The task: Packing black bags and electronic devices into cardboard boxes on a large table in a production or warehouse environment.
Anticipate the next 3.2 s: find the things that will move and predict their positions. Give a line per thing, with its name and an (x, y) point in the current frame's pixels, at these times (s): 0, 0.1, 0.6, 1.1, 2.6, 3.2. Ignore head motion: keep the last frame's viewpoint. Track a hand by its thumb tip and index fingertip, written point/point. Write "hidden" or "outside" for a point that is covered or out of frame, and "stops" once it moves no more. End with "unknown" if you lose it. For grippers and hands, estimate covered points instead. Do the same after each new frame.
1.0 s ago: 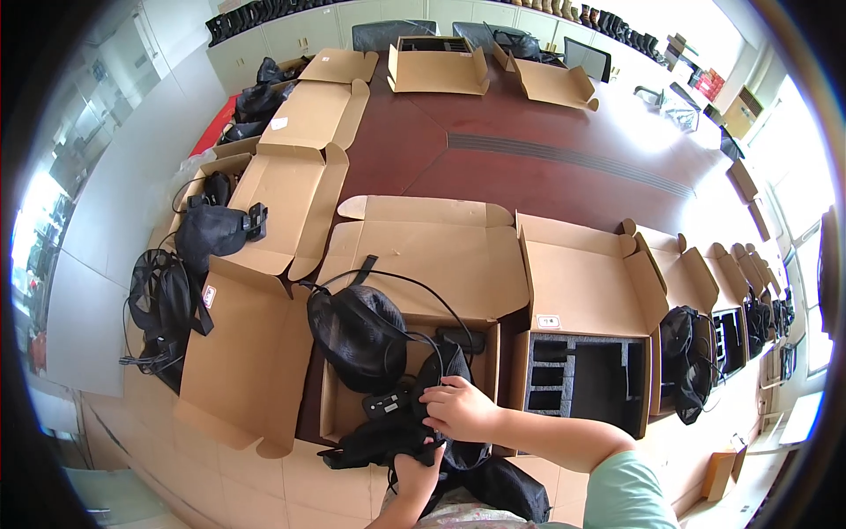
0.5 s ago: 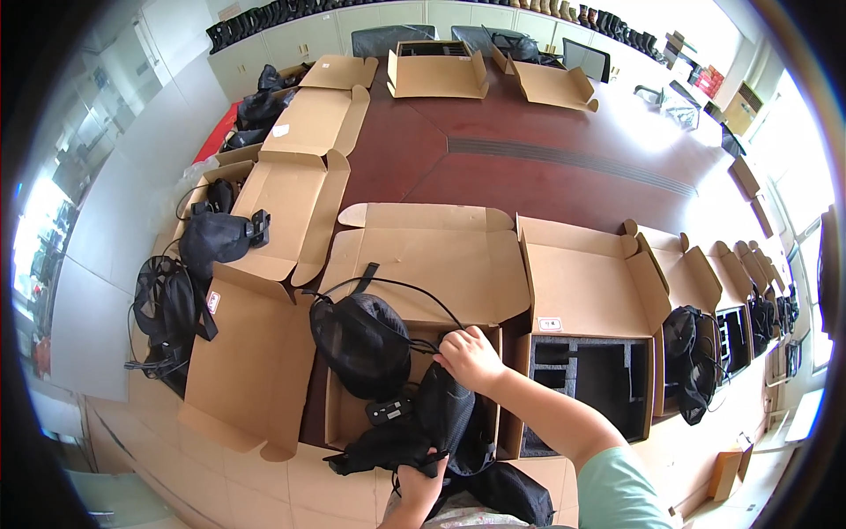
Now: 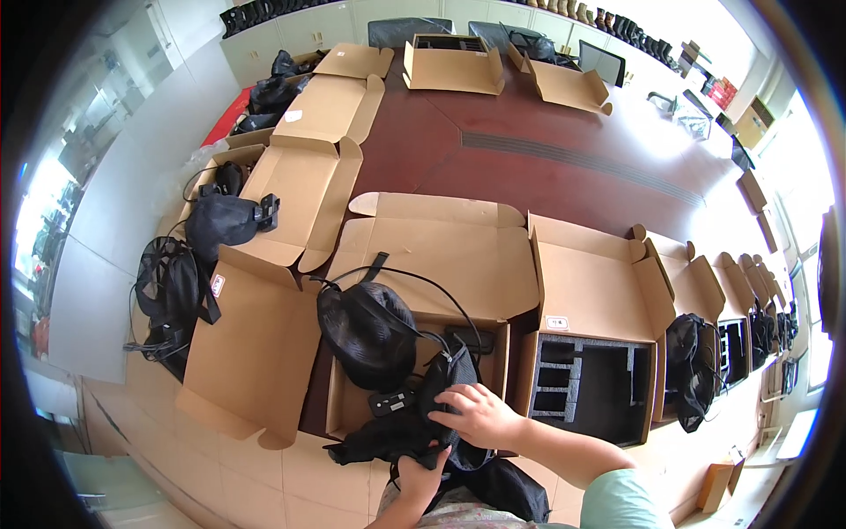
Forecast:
black mesh cap with cable: (368, 335) (368, 335) (368, 335) (367, 334) (389, 383) (382, 380)
black fabric bag: (387, 439) (389, 438) (386, 439) (386, 440) (382, 446) (364, 480)
black fabric pouch: (451, 387) (453, 385) (450, 395) (449, 413) stops
left hand: (451, 449)/(438, 447) (450, 449)/(438, 447) (443, 448)/(436, 449) (445, 447)/(438, 448) (443, 443)/(436, 443) (391, 512)/(383, 501)
right hand: (458, 423)/(439, 411) (458, 425)/(433, 412) (477, 385)/(471, 374) (389, 328)/(398, 295) (442, 432)/(434, 427) (455, 410)/(445, 405)

